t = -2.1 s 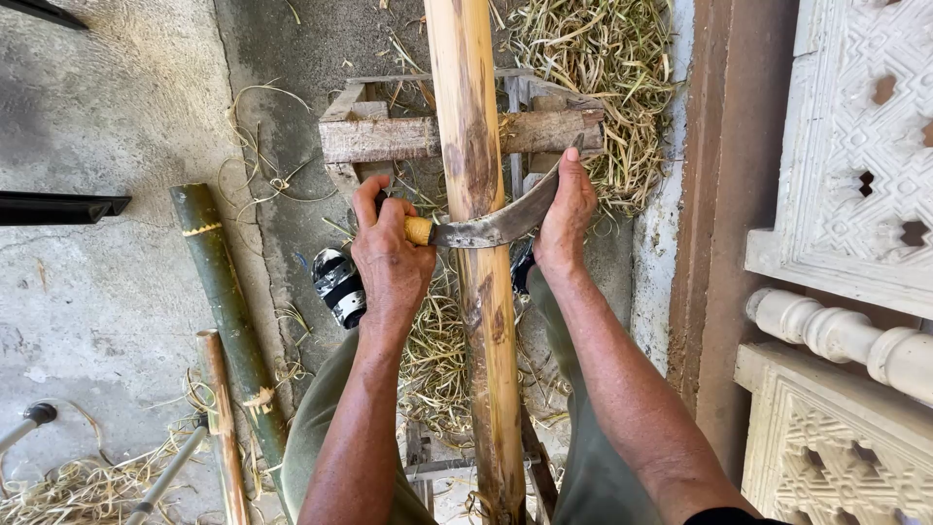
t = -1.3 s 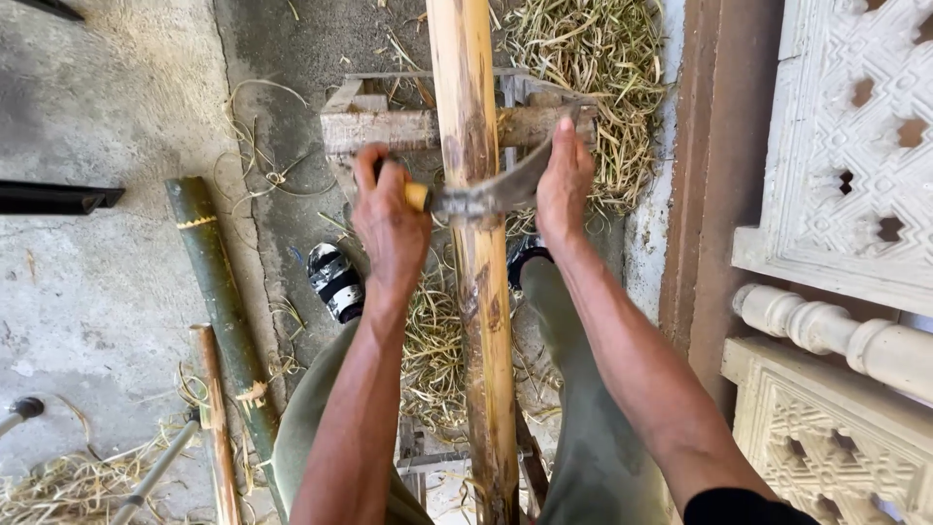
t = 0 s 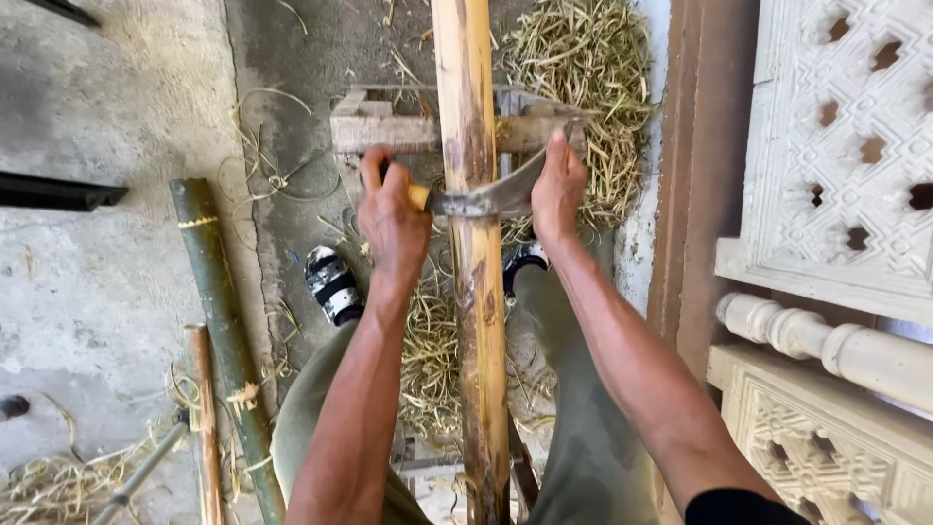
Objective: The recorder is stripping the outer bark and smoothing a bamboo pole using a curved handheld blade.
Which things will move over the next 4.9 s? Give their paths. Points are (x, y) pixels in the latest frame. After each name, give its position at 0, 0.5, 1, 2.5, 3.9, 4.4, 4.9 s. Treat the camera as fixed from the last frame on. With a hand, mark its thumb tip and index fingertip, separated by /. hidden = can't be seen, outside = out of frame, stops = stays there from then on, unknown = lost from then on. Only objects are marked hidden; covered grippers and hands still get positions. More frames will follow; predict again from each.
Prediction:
right hand: (562, 136)/(543, 161) (557, 123)/(537, 143) (553, 124)/(539, 157) (548, 123)/(530, 132) (549, 106)/(530, 123) (548, 110)/(531, 137) (555, 108)/(536, 137)

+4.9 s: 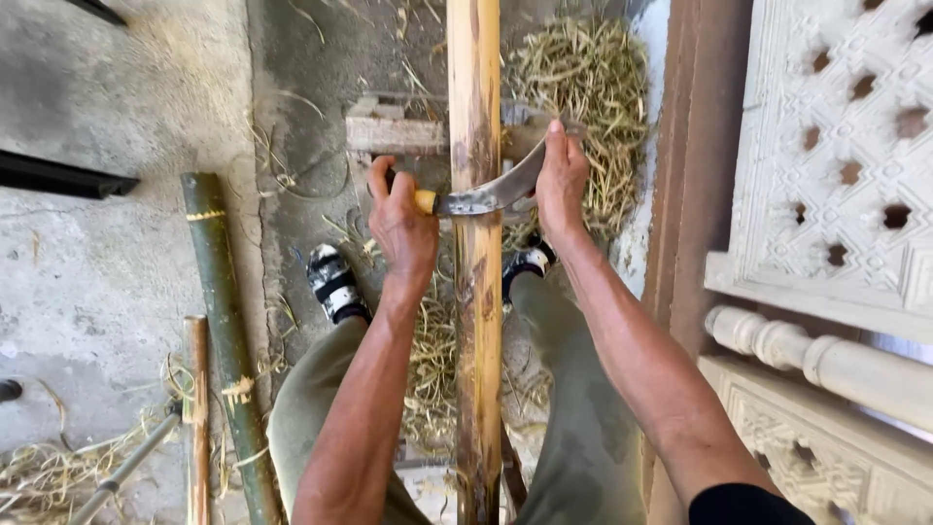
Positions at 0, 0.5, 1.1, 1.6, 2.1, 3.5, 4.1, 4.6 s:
curved knife with yellow-wrapped handle: (475, 203) (479, 208) (475, 215) (477, 217) (479, 183) (469, 118) (481, 86) (481, 125)
left hand: (416, 195)/(411, 191) (418, 174)/(417, 179) (416, 186)/(420, 179) (412, 170)/(417, 169) (413, 154)/(418, 150) (450, 165)/(450, 191) (464, 112)/(437, 124) (461, 153)/(438, 158)
right hand: (559, 127)/(540, 154) (564, 160)/(543, 173) (555, 171)/(536, 191) (564, 161)/(541, 169) (560, 149)/(538, 166) (522, 92)/(532, 71) (532, 84)/(549, 91) (535, 120)/(553, 125)

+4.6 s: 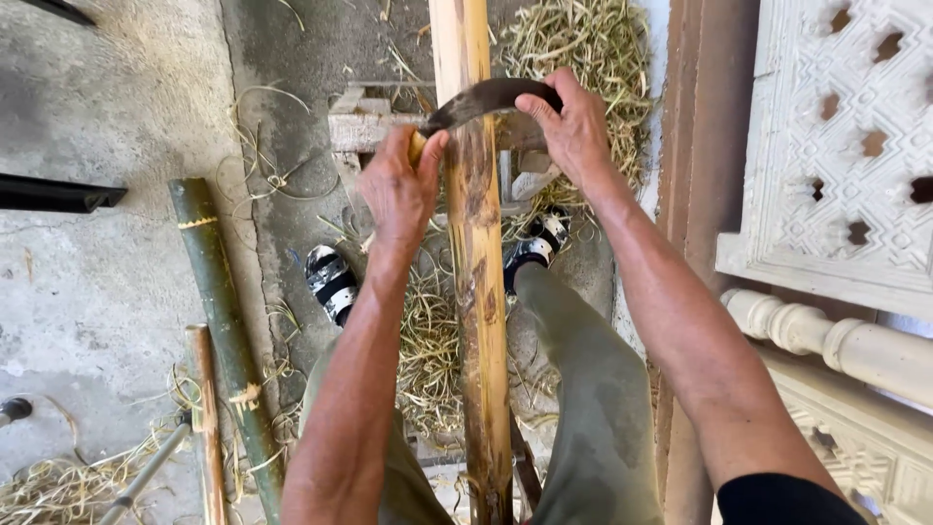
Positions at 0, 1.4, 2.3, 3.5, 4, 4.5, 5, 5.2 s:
curved knife with yellow-wrapped handle: (464, 106) (470, 186) (464, 261) (459, 288) (433, 374) (391, 280) (405, 260) (404, 269)
left hand: (443, 139)/(419, 146) (450, 208)/(428, 209) (446, 284)/(429, 291) (444, 321)/(422, 329) (416, 407)/(412, 400) (402, 305)/(406, 323) (409, 288)/(410, 302) (409, 296)/(412, 309)
right hand: (522, 97)/(543, 101) (516, 180)/(532, 181) (511, 257)/(525, 262) (502, 284)/(514, 289) (437, 367)/(449, 351) (350, 248)/(387, 262) (366, 235)/(396, 254) (367, 245)/(396, 262)

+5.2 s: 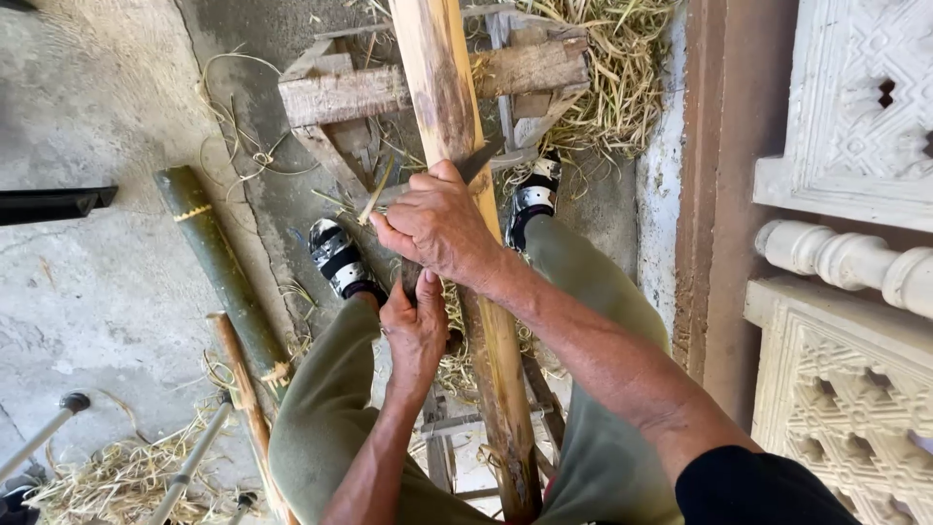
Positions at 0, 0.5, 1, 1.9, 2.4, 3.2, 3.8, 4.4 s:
curved knife with yellow-wrapped handle: (418, 245) (400, 309) (418, 256) (414, 245) (400, 348) (401, 317) (410, 279) (402, 249)
left hand: (429, 273)/(435, 285) (404, 345)/(415, 370) (430, 287)/(435, 296) (424, 275)/(418, 283) (405, 382)/(419, 394) (411, 353)/(421, 367) (421, 317)/(424, 331) (413, 285)/(414, 300)
right hand: (374, 227)/(408, 240) (352, 311)/(394, 310) (368, 242)/(408, 255) (364, 241)/(404, 248) (356, 360)/(394, 352) (356, 323)/(392, 315) (354, 280)/(401, 285) (353, 248)/(393, 250)

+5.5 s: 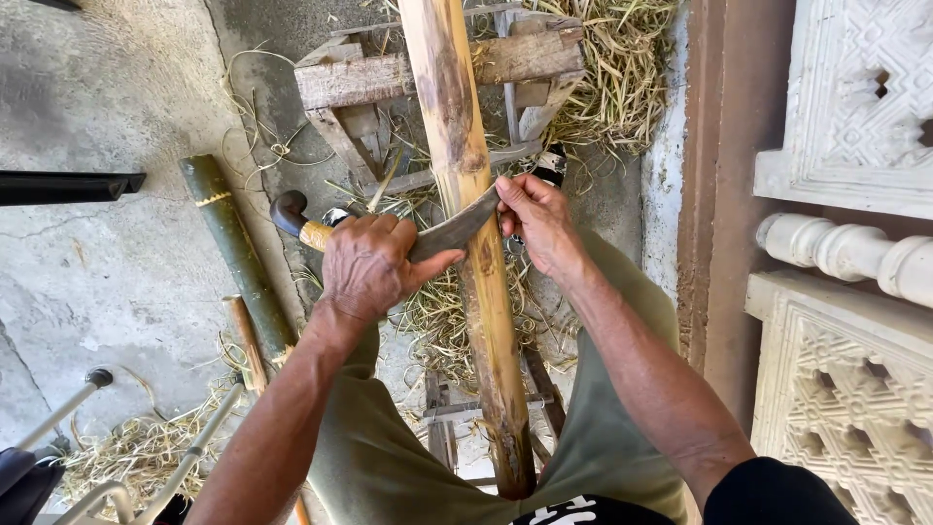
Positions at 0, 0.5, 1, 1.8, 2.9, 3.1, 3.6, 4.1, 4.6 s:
curved knife with yellow-wrapped handle: (408, 248) (399, 208) (401, 212) (402, 200) (410, 200) (404, 209) (401, 223) (405, 191) (405, 203)
left hand: (459, 255)/(399, 254) (451, 223)/(390, 218) (455, 227)/(396, 223) (454, 216)/(403, 206) (467, 186)/(411, 196) (465, 219)/(413, 205) (452, 225)/(397, 223) (455, 188)/(406, 194) (455, 221)/(405, 218)
right hand: (504, 186)/(501, 198) (503, 158)/(501, 171) (497, 151)/(497, 166) (502, 139)/(500, 154) (510, 131)/(506, 146) (504, 140)/(502, 152) (495, 148)/(492, 165) (507, 117)/(504, 132) (502, 122)/(500, 141)

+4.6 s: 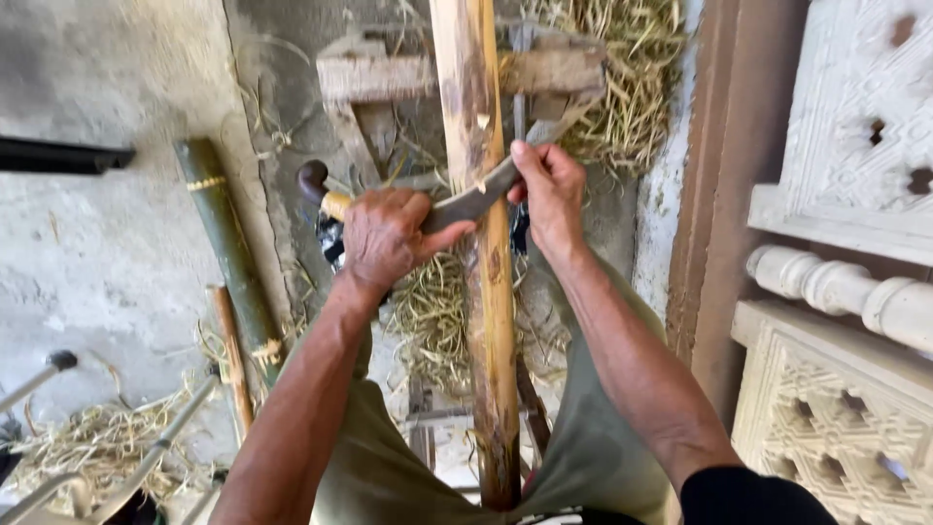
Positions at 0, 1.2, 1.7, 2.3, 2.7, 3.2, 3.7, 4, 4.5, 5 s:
curved knife with yellow-wrapped handle: (420, 220) (386, 208) (244, 444) (310, 436) (287, 427) outside (346, 522) (330, 490) (410, 356) (465, 173)
peeled yellow bamboo pole: (477, 175) (477, 175) (459, 207) (473, 204) (471, 214) (478, 221) (473, 225) (477, 234) (482, 247) (478, 191)
left hand: (470, 242)/(420, 235) (430, 210)/(381, 229) (258, 467)/(230, 430) (314, 467)/(286, 460) (297, 455)/(270, 451) outside outside/(352, 518) outside (386, 415)/(378, 425) (454, 200)/(423, 234)
right hand: (520, 149)/(516, 166) (542, 130)/(537, 126) (448, 374)/(503, 329) (468, 368)/(505, 334) (457, 380)/(493, 336) (463, 379)/(503, 352) (462, 374)/(506, 346) (462, 373)/(504, 347) (497, 379)/(529, 336) (506, 159)/(523, 159)

